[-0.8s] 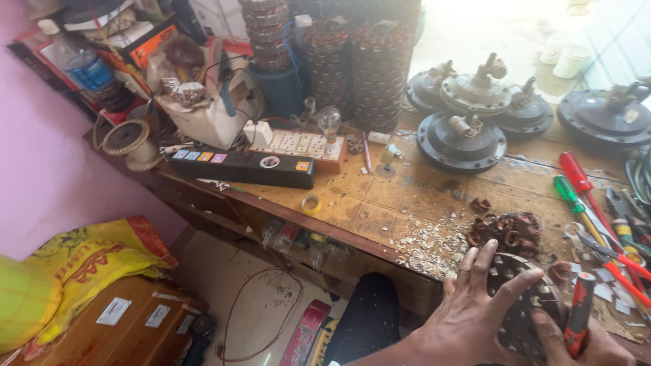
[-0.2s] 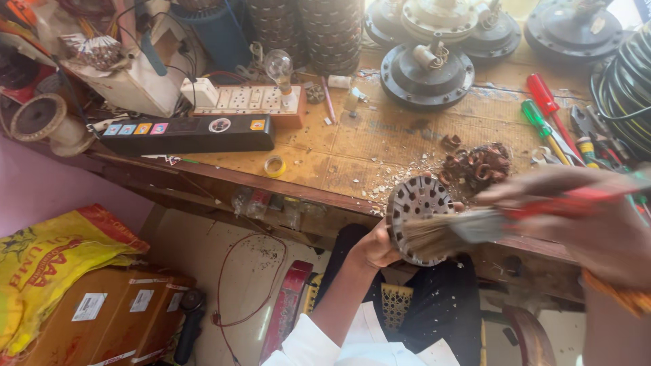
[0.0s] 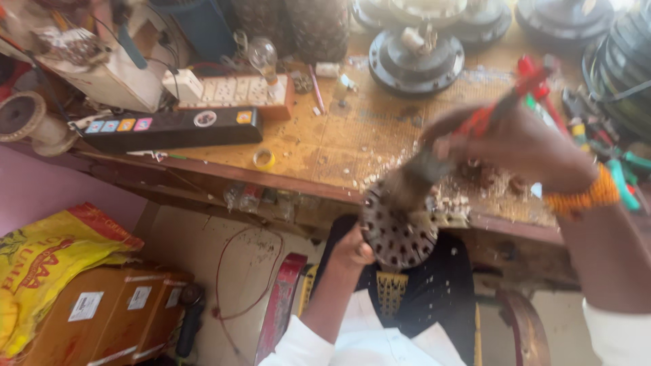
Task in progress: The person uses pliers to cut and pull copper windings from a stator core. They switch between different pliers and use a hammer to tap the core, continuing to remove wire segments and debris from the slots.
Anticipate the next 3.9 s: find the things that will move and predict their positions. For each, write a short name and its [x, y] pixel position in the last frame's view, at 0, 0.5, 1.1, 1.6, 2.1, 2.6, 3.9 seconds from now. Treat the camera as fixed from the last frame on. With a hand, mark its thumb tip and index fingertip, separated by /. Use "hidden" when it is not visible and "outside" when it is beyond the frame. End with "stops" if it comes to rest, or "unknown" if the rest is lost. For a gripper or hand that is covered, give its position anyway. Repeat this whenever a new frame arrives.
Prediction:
round slotted stator core with shaft: [399, 226] [378, 193] [351, 215] [334, 198] [333, 207] [327, 184] [369, 166]
red-handled paintbrush: [448, 150] [460, 192] [459, 194] [477, 158] [449, 194] [631, 111] outside
left hand: [367, 250]/[397, 172] [366, 241]/[351, 154] [316, 260]/[345, 169] [309, 243]/[331, 180] [299, 238]/[322, 176] [303, 221]/[327, 168] [331, 169]/[374, 140]
right hand: [458, 146]/[446, 134] [445, 212]/[454, 196] [463, 190]/[478, 171] [480, 159]/[501, 137] [448, 185]/[461, 162] outside [406, 161]/[405, 128]

